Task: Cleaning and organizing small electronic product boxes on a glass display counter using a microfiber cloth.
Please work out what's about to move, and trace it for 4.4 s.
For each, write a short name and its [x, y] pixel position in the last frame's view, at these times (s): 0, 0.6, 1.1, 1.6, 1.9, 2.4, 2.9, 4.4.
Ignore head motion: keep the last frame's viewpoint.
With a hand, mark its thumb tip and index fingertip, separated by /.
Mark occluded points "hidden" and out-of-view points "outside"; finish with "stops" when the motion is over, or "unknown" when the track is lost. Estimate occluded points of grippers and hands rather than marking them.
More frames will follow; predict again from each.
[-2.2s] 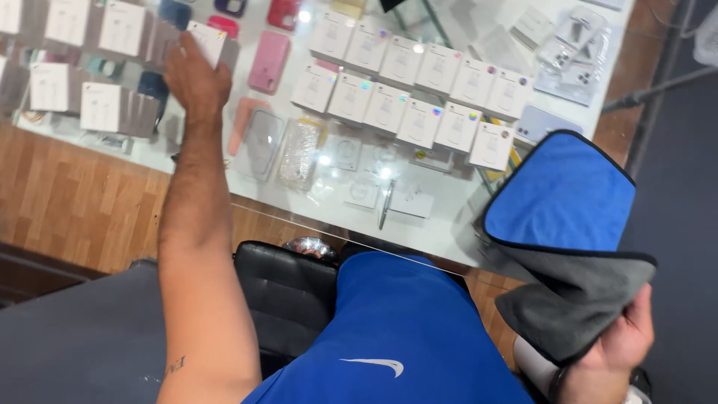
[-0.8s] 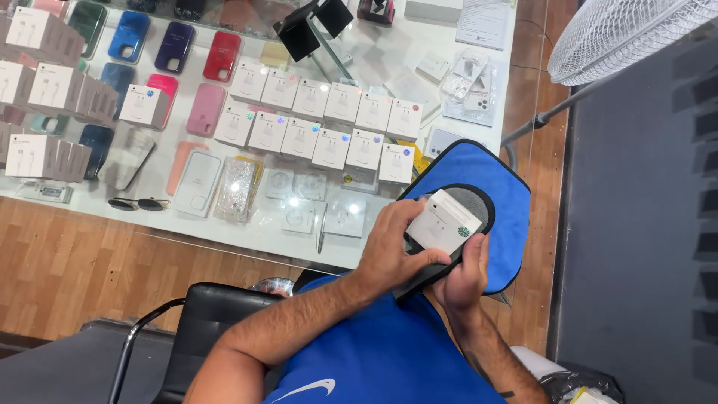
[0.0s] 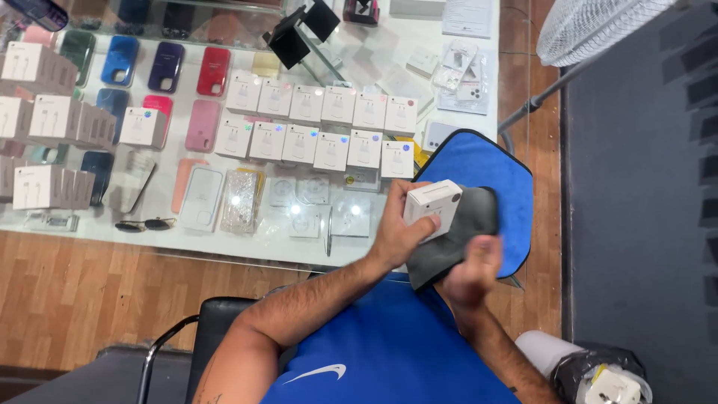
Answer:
blue and gray microfiber cloth: [471, 210] [462, 205] [463, 203] [452, 211] [447, 210] [444, 212] [462, 211] [458, 213]
white charger box with hologram sticker: [433, 209] [430, 223] [429, 253] [426, 240] [398, 226] [339, 212] [223, 193] [227, 186]
left hand: [436, 220]/[417, 199] [410, 229]/[442, 201] [439, 259]/[458, 223] [433, 248]/[424, 220] [398, 241]/[374, 213] [347, 237]/[319, 205] [239, 206]/[201, 190] [166, 140]/[127, 127]
right hand: [482, 237]/[472, 217] [422, 270]/[427, 237] [443, 268]/[470, 257] [440, 250]/[433, 236] [414, 241]/[416, 225] [443, 229]/[435, 217] [489, 235]/[485, 237] [479, 233]/[471, 232]

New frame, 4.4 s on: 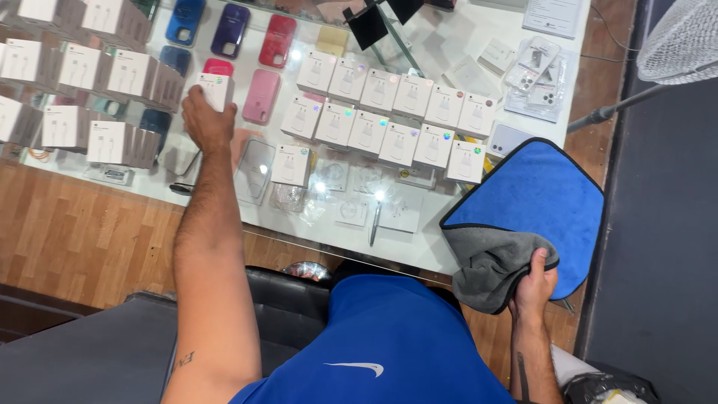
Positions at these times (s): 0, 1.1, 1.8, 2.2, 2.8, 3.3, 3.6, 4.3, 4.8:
blue and gray microfiber cloth: [523, 224] [543, 234] [553, 225] [555, 228] [564, 225] [569, 230] [567, 227] [539, 227] [532, 223]
white charger box with hologram sticker: [212, 92] [525, 251] [514, 239] [484, 233] [499, 234] [483, 259] [491, 263] [474, 245] [441, 244]
left hand: [232, 106]/[198, 89] [527, 286]/[521, 219] [518, 279]/[510, 209] [490, 242]/[486, 212] [474, 213]/[513, 213] [469, 222]/[508, 245] [486, 228]/[513, 258] [494, 257]/[461, 203] [458, 267]/[425, 211]
right hand: [544, 249]/[534, 246] [585, 266]/[537, 223] [545, 255]/[526, 239] [555, 255]/[542, 239] [468, 281]/[481, 242] [485, 280]/[495, 239] [509, 275]/[511, 235] [496, 259]/[487, 246] [485, 245]/[473, 244]

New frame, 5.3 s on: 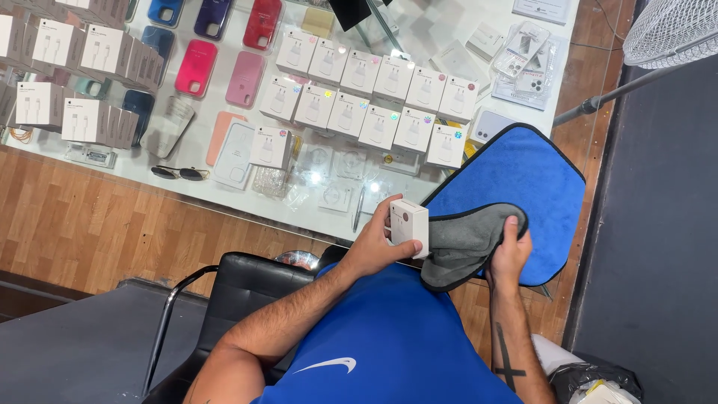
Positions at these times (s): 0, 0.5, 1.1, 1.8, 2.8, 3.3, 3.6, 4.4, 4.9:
white charger box with hologram sticker: [409, 228] [413, 232] [412, 233] [412, 234] [339, 179] [313, 168] [306, 165] stops
left hand: [420, 248]/[398, 196] [422, 251]/[402, 199] [420, 253]/[401, 201] [420, 254]/[401, 202] [350, 199]/[320, 155] [324, 182]/[294, 153] [321, 179]/[290, 158] [180, 147]/[170, 144] [73, 124]/[34, 126]

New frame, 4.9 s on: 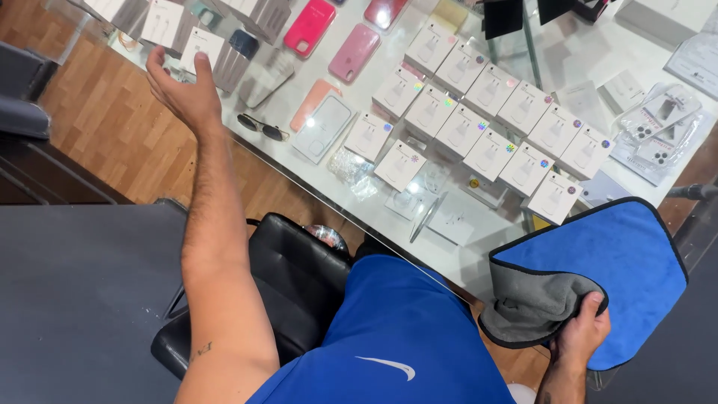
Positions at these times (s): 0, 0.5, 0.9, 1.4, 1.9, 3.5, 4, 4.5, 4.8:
blue and gray microfiber cloth: [583, 284] [583, 282] [583, 278] [587, 275] [580, 282] [620, 304] stops
white cable box: [202, 50] [203, 54] [272, 72] [339, 126] [250, 102] [241, 88] [243, 93] stops
left hand: [200, 56]/[166, 48] [222, 66]/[182, 47] [278, 90]/[251, 73] [355, 144]/[319, 123] [263, 116]/[244, 105] [256, 103]/[234, 95] stops

